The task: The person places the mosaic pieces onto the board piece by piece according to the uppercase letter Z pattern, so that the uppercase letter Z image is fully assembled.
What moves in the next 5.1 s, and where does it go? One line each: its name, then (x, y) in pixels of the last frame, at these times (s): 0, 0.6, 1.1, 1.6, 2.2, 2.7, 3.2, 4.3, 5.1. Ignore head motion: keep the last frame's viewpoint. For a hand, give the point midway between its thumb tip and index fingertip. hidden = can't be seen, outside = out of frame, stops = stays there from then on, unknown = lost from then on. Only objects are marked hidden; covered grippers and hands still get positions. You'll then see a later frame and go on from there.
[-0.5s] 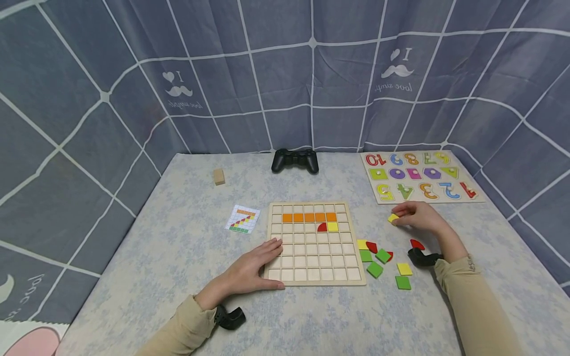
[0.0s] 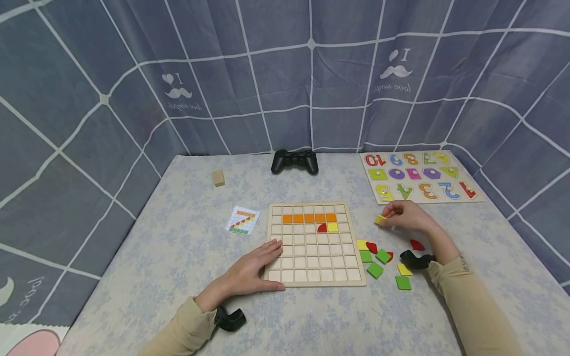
yellow square tile: (380, 220) (330, 231) (322, 237) stops
red quarter-circle tile: (371, 246) (371, 246) (371, 246) (371, 246) (371, 246) (371, 247) (372, 245) (367, 234) (312, 237)
right hand: (380, 221) (329, 230) (323, 233) (354, 225) (367, 239) (367, 243) (366, 244) (363, 238) (311, 233)

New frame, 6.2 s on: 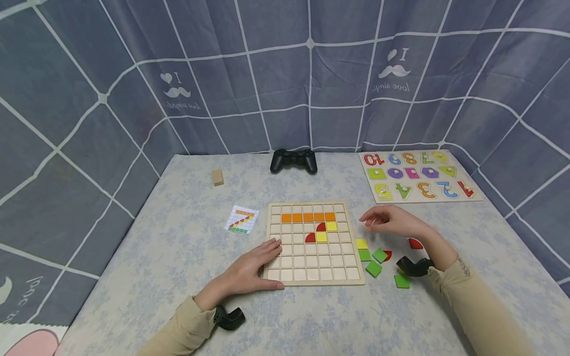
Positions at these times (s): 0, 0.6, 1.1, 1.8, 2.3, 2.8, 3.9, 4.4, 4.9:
yellow square tile: (361, 243) (361, 243) (361, 244) (365, 240) (327, 239) (311, 249) stops
right hand: (362, 226) (358, 239) (359, 242) (365, 241) (328, 237) (310, 247) (391, 236) (406, 238) (408, 242)

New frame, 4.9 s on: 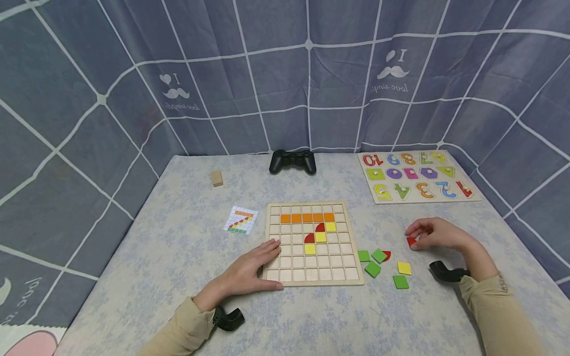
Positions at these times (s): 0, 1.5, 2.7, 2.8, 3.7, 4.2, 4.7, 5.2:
red quarter-circle tile: (411, 241) (299, 250) stops
red quarter-circle tile: (387, 254) (387, 254) (387, 254) (387, 254) (387, 253) (386, 250) (371, 229) (299, 251)
right hand: (407, 242) (295, 249) (370, 236) (373, 241) (378, 254) (379, 254) (363, 234) (298, 253)

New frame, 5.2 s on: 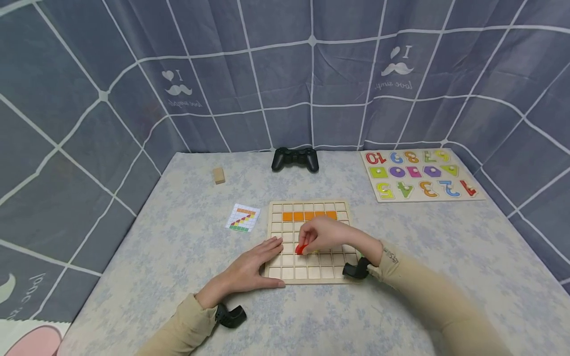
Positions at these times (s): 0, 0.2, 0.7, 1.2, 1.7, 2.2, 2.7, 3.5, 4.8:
red quarter-circle tile: (301, 249) (289, 257) stops
yellow square tile: (406, 266) (406, 266) (406, 266) (406, 266) (406, 266) (406, 266) (406, 266) (387, 252) (299, 259)
right hand: (301, 252) (288, 255) (290, 254) (355, 238) (401, 253) (406, 261) (404, 264) (384, 255) (317, 235)

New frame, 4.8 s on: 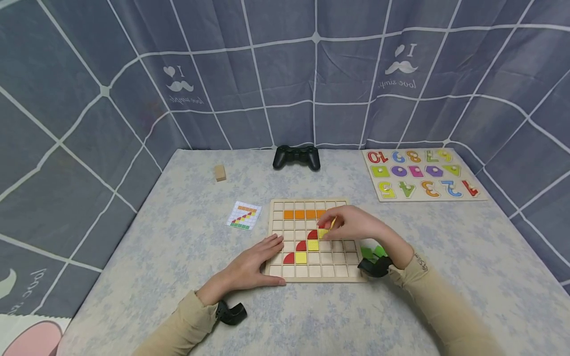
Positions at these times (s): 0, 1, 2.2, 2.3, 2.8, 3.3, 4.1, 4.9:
green square tile: (380, 251) (380, 251) (379, 250) (379, 251) (329, 242) (289, 265) (288, 271) (288, 271)
right hand: (319, 234) (376, 244) (377, 253) (377, 253) (328, 241) (287, 263) (315, 249) (364, 245)

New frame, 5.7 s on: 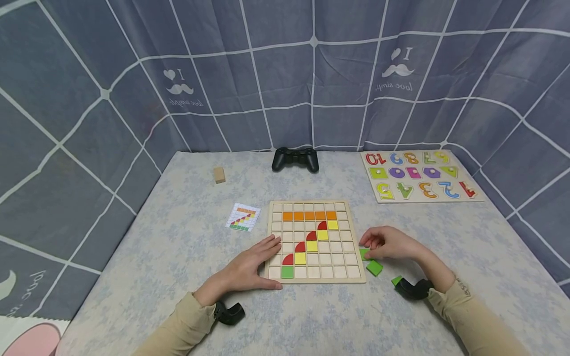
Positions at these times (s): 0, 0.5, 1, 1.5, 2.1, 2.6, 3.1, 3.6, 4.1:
green square tile: (364, 253) (366, 253) (362, 248) (311, 258) (300, 272) stops
right hand: (361, 252) (363, 255) (362, 251) (311, 257) (300, 270) (341, 253) (366, 255) (369, 259) (369, 265)

